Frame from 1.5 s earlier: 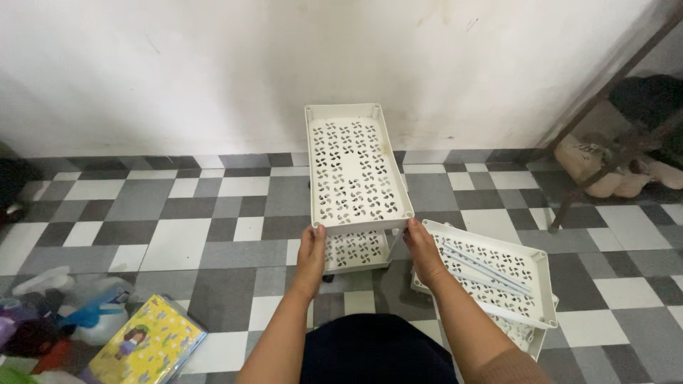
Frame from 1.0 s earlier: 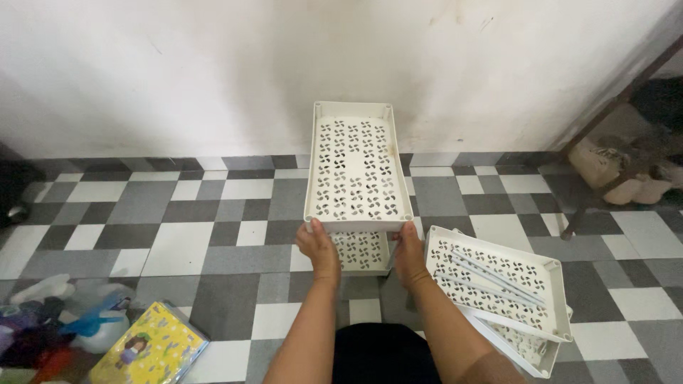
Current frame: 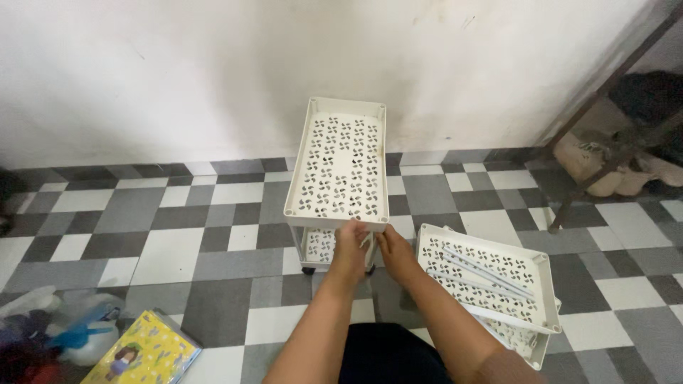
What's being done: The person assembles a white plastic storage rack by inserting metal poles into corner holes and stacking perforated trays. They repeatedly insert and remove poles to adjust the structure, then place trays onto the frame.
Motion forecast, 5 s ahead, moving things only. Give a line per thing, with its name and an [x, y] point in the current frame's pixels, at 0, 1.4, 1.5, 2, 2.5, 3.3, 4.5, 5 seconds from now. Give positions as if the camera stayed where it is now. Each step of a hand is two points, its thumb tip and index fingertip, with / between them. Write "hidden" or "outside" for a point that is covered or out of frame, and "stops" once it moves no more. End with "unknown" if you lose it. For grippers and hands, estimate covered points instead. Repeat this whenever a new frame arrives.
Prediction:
white perforated tray: [341, 163] [332, 178] [328, 174] [340, 166] [326, 176] [367, 180] [351, 156] [358, 162]
white wheeled rack base: [326, 247] [332, 262] [331, 258] [335, 248] [331, 262] [347, 255] [331, 235] [320, 250]
left hand: [357, 216]/[365, 216] [403, 233]/[406, 232] [401, 227]/[403, 226] [393, 224]/[390, 220] [400, 230]/[400, 226] [331, 243]/[327, 231] [308, 226]/[300, 219] [284, 197]/[297, 195]
right hand: [377, 233]/[380, 224] [383, 237]/[381, 232] [378, 234]/[378, 228] [363, 229]/[371, 223] [372, 236]/[379, 228] [352, 239]/[353, 222] [348, 227]/[360, 220] [285, 195]/[299, 192]

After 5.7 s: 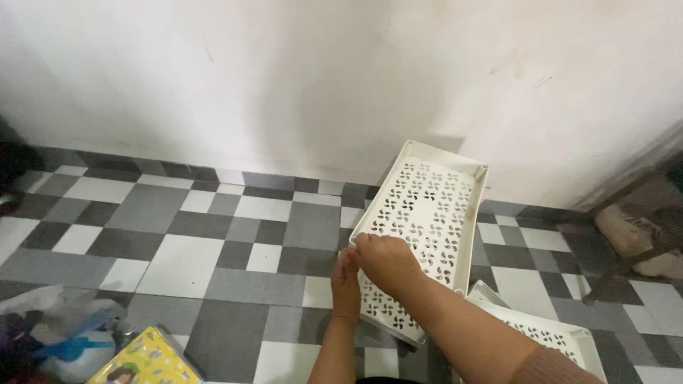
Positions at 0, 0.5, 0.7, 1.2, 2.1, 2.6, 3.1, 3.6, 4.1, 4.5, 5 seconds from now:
white perforated tray: [423, 217] [442, 210] [444, 216] [437, 216] [424, 227] [401, 235] [400, 230] [412, 213] [420, 220] [404, 235] [427, 209]
white wheeled rack base: [388, 309] [397, 295] [415, 307] [441, 288] [418, 290] [403, 298] [396, 290] [414, 278] [404, 283] [391, 300] [401, 268]
gray metal pole: hidden hidden hidden hidden [363, 287] [340, 290] [337, 280] [352, 265] [338, 261] [319, 291] [349, 227]
left hand: [349, 250]/[361, 245] [362, 257]/[337, 251] [402, 263]/[365, 258] [377, 236]/[359, 211] [526, 275]/[521, 270] [482, 261]/[475, 264] [470, 274]/[469, 269] [501, 278]/[496, 262] [488, 290]/[484, 272] [485, 295]/[482, 279] [483, 286]/[473, 271]
right hand: [354, 246]/[368, 243] [355, 229]/[363, 229] [431, 230]/[433, 224] [534, 267]/[519, 261] [509, 271]/[484, 266] [482, 266]/[470, 267] [493, 276]/[474, 273] [528, 264]/[526, 252] [476, 294]/[485, 285] [473, 303]/[481, 293] [453, 284]/[471, 281]

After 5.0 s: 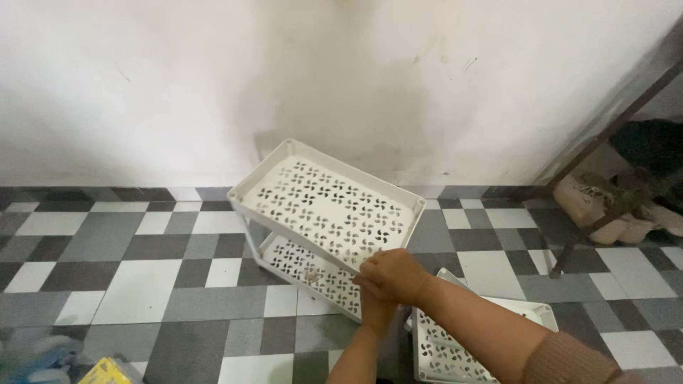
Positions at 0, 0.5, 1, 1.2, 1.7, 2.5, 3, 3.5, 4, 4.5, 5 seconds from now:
white perforated tray: [326, 209] [308, 215] [296, 230] [309, 235] [327, 222] [308, 211] [309, 196] [307, 199] [333, 203] [431, 230] [532, 290]
white wheeled rack base: [313, 272] [305, 281] [299, 302] [310, 300] [337, 283] [329, 275] [327, 264] stops
gray metal pole: [249, 237] [228, 253] [211, 295] [226, 307] [248, 288] [259, 286] [265, 295] stops
gray metal pole: hidden hidden hidden [395, 296] [410, 269] [401, 249] [401, 239] stops
left hand: [401, 280]/[392, 265] [388, 277]/[378, 261] [402, 285]/[398, 267] [406, 296]/[399, 286] [250, 283]/[246, 273] [266, 274]/[269, 274] [225, 234]/[216, 225] [208, 225]/[202, 220] [223, 221]/[230, 214] [327, 230]/[330, 222] [437, 283]/[436, 268]
right hand: [355, 283]/[374, 278] [344, 285]/[364, 280] [361, 296]/[374, 286] [382, 289]/[393, 278] [265, 298]/[271, 269] [235, 285]/[256, 276] [244, 298]/[254, 272] [415, 177]/[410, 171] [449, 197]/[441, 190] [568, 262]/[556, 248] outside/[682, 342]

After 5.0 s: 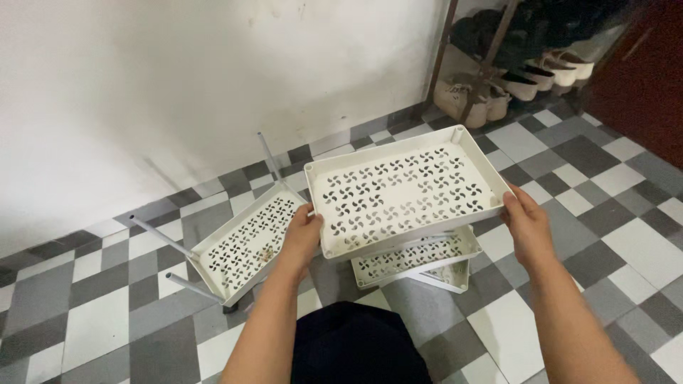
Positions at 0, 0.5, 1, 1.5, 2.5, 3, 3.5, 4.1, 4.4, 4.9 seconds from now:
white perforated tray: [403, 192] [409, 241] [410, 235] [406, 233] [397, 240] stops
white wheeled rack base: [250, 243] [250, 243] [250, 243] [250, 243] [245, 248] [234, 244] [233, 243] [245, 243] stops
gray metal pole: [195, 289] [195, 289] [195, 289] [195, 289] [204, 319] [183, 291] [188, 291] [158, 281] [120, 281] [98, 267]
gray metal pole: [307, 196] [307, 196] [307, 196] [307, 196] [295, 203] [286, 201] [289, 195] [301, 200] stops
left hand: [319, 216]/[320, 205] [343, 250]/[345, 236] [340, 230]/[343, 218] [338, 238]/[340, 216] [215, 317]/[205, 316] [193, 307]/[199, 303] [197, 304]/[197, 298] [119, 315]/[120, 307] [65, 299]/[46, 305] [23, 308]/[8, 314]
right hand: [509, 195]/[504, 185] [490, 264]/[488, 255] [475, 274]/[480, 269] [468, 272]/[474, 267] [252, 272]/[248, 254] [175, 310]/[183, 291] [178, 300]/[185, 310] [164, 286]/[174, 288] [142, 280]/[151, 271] [187, 249]/[186, 207]

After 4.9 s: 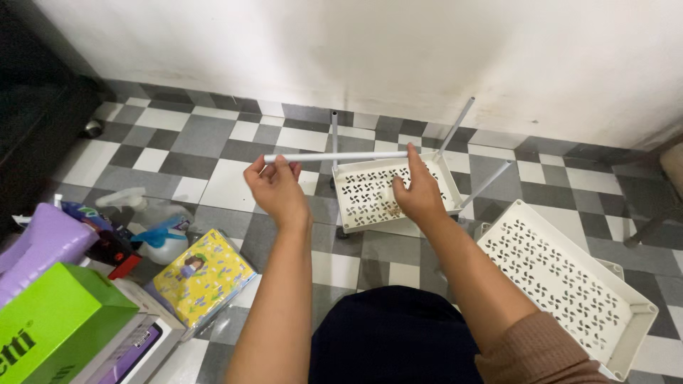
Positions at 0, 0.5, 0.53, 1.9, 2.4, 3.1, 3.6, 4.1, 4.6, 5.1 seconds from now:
white wheeled rack base: [393, 192] [393, 192] [393, 192] [393, 192] [393, 192] [391, 198] [382, 201] [381, 198] stops
gray metal pole: [337, 157] [468, 140] [484, 141] [569, 293] [568, 283] stops
gray metal pole: [486, 185] [486, 185] [486, 185] [486, 185] [486, 185] [482, 189] [475, 191] [471, 194] [465, 199] [479, 183]
left hand: [279, 159]/[265, 156] [393, 168]/[381, 134] [406, 169]/[394, 134] [514, 277]/[515, 253] [501, 253]/[494, 233] [465, 206]/[464, 206] [456, 211]/[454, 207] [448, 215]/[451, 206] [448, 218]/[443, 215] [445, 221]/[442, 216]
right hand: [396, 180]/[414, 142] [526, 175]/[569, 133] [541, 178]/[587, 136] [593, 334]/[632, 337] [576, 302]/[605, 296] [466, 196]/[473, 196] [462, 196]/[467, 196] [461, 191]/[454, 198] [448, 198]/[446, 204] [453, 179]/[451, 194]

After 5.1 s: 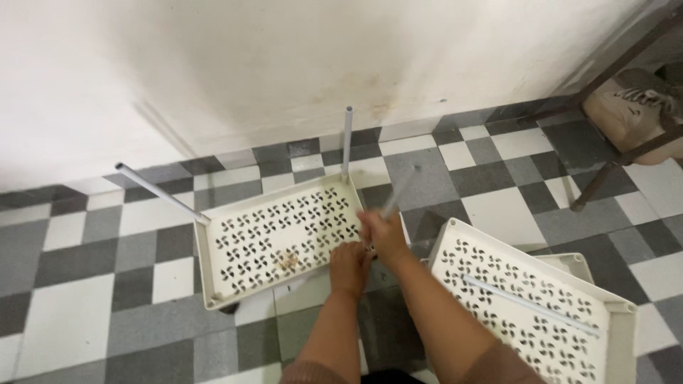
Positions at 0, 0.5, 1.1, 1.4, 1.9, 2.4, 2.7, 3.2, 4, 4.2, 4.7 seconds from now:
white wheeled rack base: [284, 239] [297, 236] [297, 236] [297, 236] [297, 236] [297, 236] [297, 236] [297, 236] [276, 240] [261, 248] [260, 230]
gray metal pole: [393, 203] [364, 188] [324, 197] [383, 198] [558, 285] [525, 313] [517, 315] [528, 336] stops
left hand: [371, 254]/[365, 247] [326, 205]/[309, 187] [251, 201]/[228, 191] [305, 234]/[275, 205] [482, 317]/[467, 275] [478, 331]/[457, 300] [475, 334]/[455, 295] [405, 309]/[378, 277] [336, 269]/[308, 268] [328, 272]/[295, 275] [294, 280]/[257, 273]
right hand: [360, 208]/[363, 226] [366, 204]/[369, 217] [396, 229]/[415, 190] [465, 233]/[484, 184] [632, 342]/[664, 293] [597, 363]/[613, 323] [594, 355]/[614, 319] [493, 305]/[505, 272] [356, 279]/[355, 248] [341, 294]/[337, 267] [358, 264]/[360, 236]

